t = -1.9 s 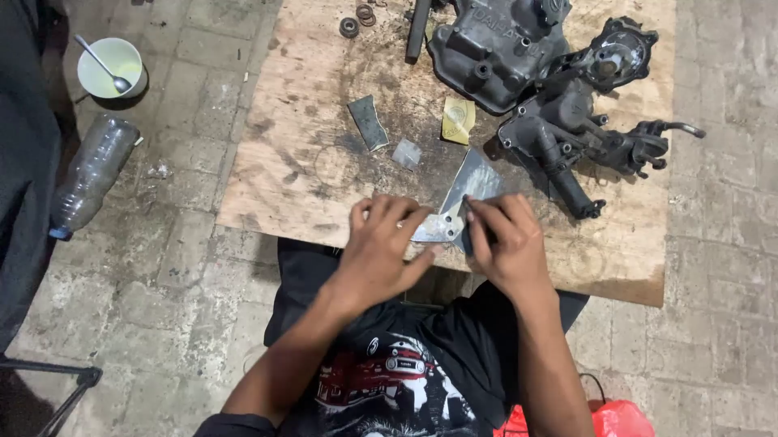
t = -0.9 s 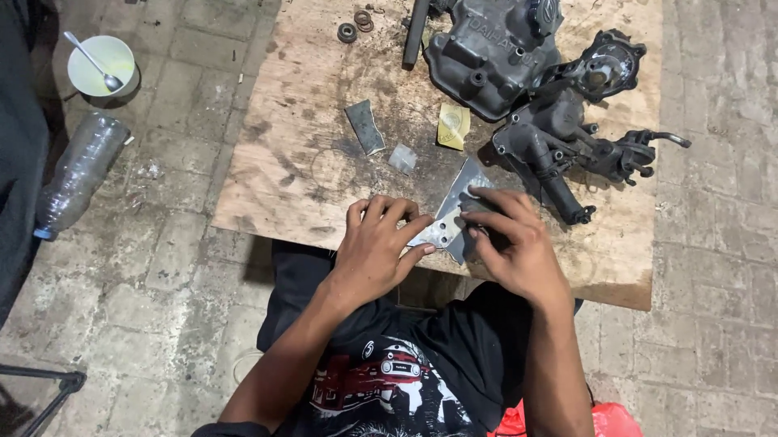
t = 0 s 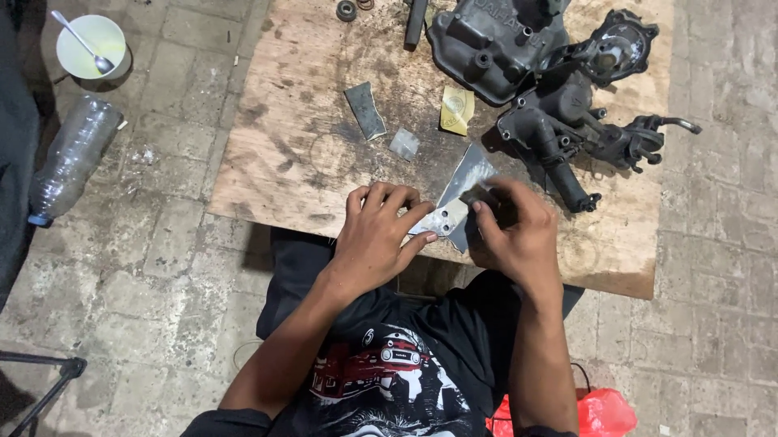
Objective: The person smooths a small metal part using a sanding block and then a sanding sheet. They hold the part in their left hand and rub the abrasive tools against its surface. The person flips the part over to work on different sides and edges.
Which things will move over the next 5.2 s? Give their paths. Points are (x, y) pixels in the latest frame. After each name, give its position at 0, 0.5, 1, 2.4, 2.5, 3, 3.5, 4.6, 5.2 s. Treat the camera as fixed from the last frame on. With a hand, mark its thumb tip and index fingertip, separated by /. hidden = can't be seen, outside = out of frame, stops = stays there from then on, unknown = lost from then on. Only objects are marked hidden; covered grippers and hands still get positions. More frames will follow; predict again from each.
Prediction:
dark folded sandpaper piece: (479, 198) (472, 199) (465, 199) (457, 209) (443, 215) (455, 211) (450, 221) (448, 217) (461, 199)
right hand: (478, 206)/(483, 186) (468, 197)/(472, 194) (461, 198)/(467, 195) (459, 207)/(456, 211) (445, 217)/(443, 215) (456, 215)/(451, 210) (455, 227)/(450, 219) (447, 218)/(449, 214) (460, 200)/(462, 198)

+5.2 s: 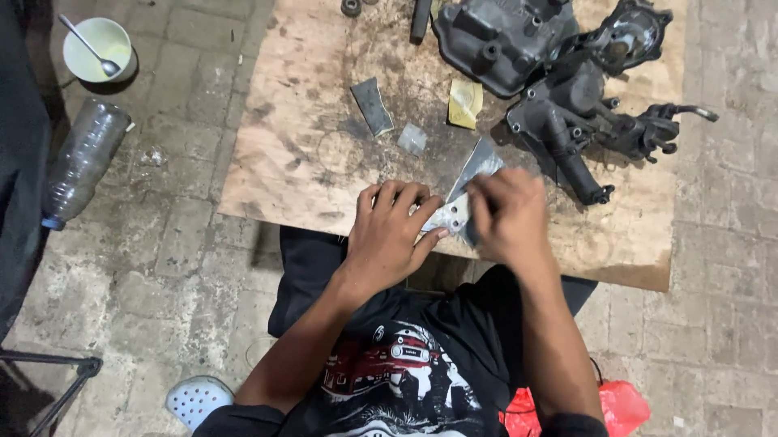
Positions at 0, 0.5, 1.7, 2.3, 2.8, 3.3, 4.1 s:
dark folded sandpaper piece: (472, 191) (472, 186) (459, 206) (490, 196) (492, 189) (491, 185) (491, 181)
left hand: (445, 227)/(439, 203) (445, 227)/(438, 201) (448, 225)/(445, 199) (454, 231)/(450, 200) (452, 226)/(448, 198) (449, 224)/(447, 195) (452, 220)/(451, 190)
right hand: (471, 191)/(473, 189) (471, 186)/(472, 184) (459, 209)/(460, 203) (486, 197)/(491, 193) (485, 191)/(489, 190) (486, 190)/(489, 185) (488, 185)/(488, 182)

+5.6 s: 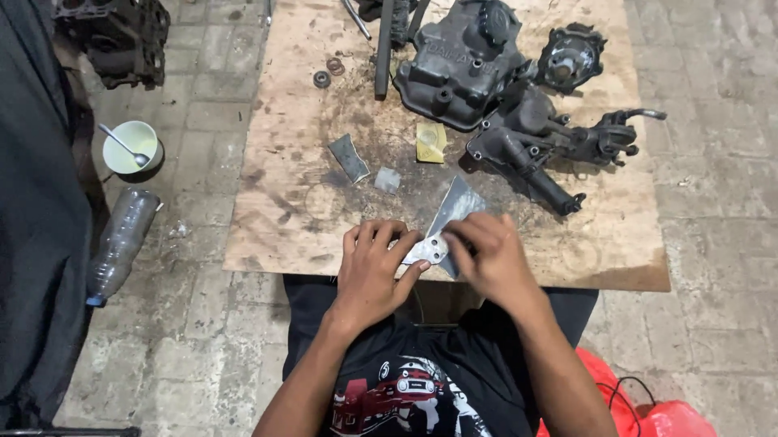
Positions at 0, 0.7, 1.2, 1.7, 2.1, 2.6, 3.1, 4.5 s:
flat silver metal bracket with holes: (428, 249) (418, 251) (413, 252) (409, 251) (413, 249) (413, 251) (412, 243) (413, 244)
dark folded sandpaper piece: (447, 233) (439, 242) (440, 244) (439, 246) (459, 228) (454, 226) (518, 215) (502, 219)
small light gray sandpaper square: (388, 180) (388, 180) (388, 180) (388, 180) (388, 180) (388, 180) (388, 180) (449, 250)
left hand: (426, 262)/(420, 237) (425, 263)/(420, 238) (423, 261)/(418, 236) (423, 261)/(420, 235) (423, 259)/(417, 235) (423, 261)/(417, 236) (413, 271)/(401, 240) (440, 254)/(441, 249)
right hand: (447, 239)/(445, 233) (437, 246)/(436, 242) (442, 244)/(438, 241) (440, 245)/(438, 244) (456, 230)/(460, 234) (450, 228)/(450, 231) (503, 209)/(510, 214) (462, 262)/(470, 252)

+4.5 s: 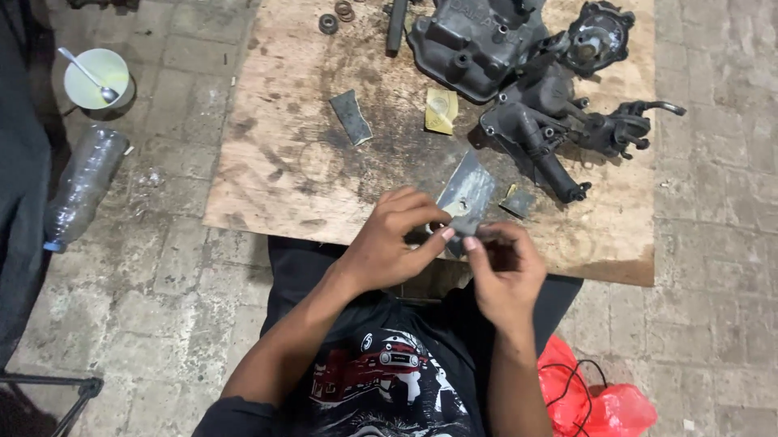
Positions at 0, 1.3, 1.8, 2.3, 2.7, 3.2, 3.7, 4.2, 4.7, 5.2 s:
flat silver metal bracket with holes: (434, 227) (434, 227) (434, 227) (423, 228) (419, 231) (418, 230) (415, 232) stops
dark folded sandpaper piece: (517, 200) (465, 237) (451, 239) (473, 220) (482, 221) (444, 213) (443, 206) (436, 223) (445, 211) (445, 219)
small light gray sandpaper square: (462, 228) (355, 183) stops
left hand: (450, 231)/(451, 226) (451, 242)/(448, 246) (440, 240)/(435, 245) (421, 245)/(419, 222) (419, 247)/(416, 229) (416, 245)/(414, 224) (416, 246)/(414, 224) (415, 246)/(413, 225) (413, 247)/(412, 228) (415, 251)/(410, 238)
right hand: (468, 241)/(479, 231) (477, 242)/(475, 230) (463, 248)/(466, 237) (483, 218)/(478, 207) (504, 219)/(508, 208) (447, 229)/(445, 209) (434, 225)/(435, 218) (436, 235)/(431, 226) (443, 226)/(439, 220) (443, 233)/(438, 229)

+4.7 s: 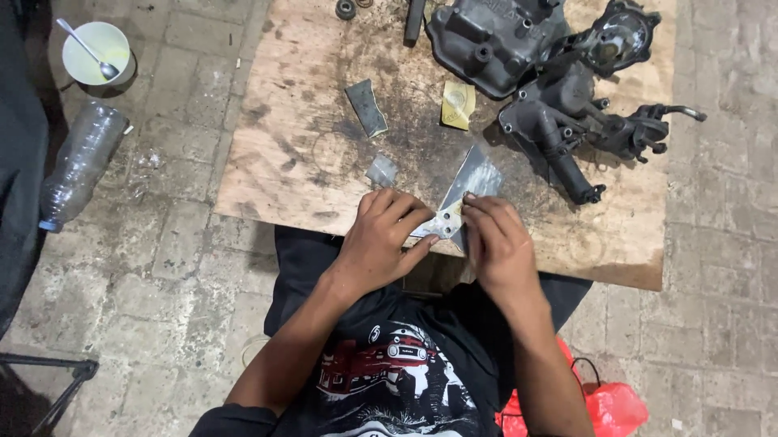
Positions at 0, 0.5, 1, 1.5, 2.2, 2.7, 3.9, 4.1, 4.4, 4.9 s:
dark folded sandpaper piece: (467, 200) (467, 209) (446, 223) (443, 222) (470, 205) (471, 205) (456, 220) (472, 199) (465, 207) (456, 214)
left hand: (433, 236)/(432, 216) (435, 240)/(430, 227) stops
right hand: (465, 216)/(461, 209) (464, 223)/(460, 219) (451, 238)/(447, 234) (446, 233)/(438, 225) (471, 218)/(467, 212) (471, 218)/(467, 210) (459, 228)/(452, 223) (473, 210)/(469, 205) (468, 221)/(458, 212) (459, 222)/(457, 209)

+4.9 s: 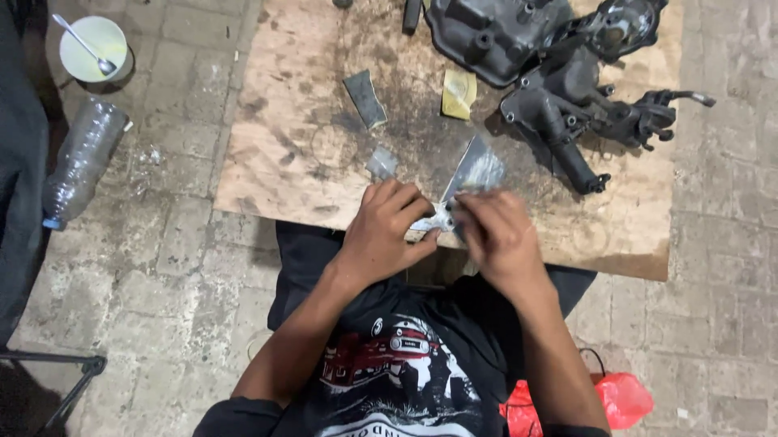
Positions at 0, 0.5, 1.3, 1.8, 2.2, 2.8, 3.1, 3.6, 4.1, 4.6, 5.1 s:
dark folded sandpaper piece: (456, 205) (464, 202) (460, 202) (455, 206) (478, 196) (479, 193) (477, 195) (475, 192) (474, 192) (464, 198) (445, 203)
right hand: (459, 213)/(457, 200) (460, 206)/(483, 198) (447, 193)/(463, 199) (441, 202)/(458, 216) (470, 186)/(485, 200) (465, 186)/(487, 200) (464, 190)/(484, 194) (458, 188)/(484, 202) (461, 187)/(482, 200) (455, 192)/(473, 205) (440, 199)/(457, 211)

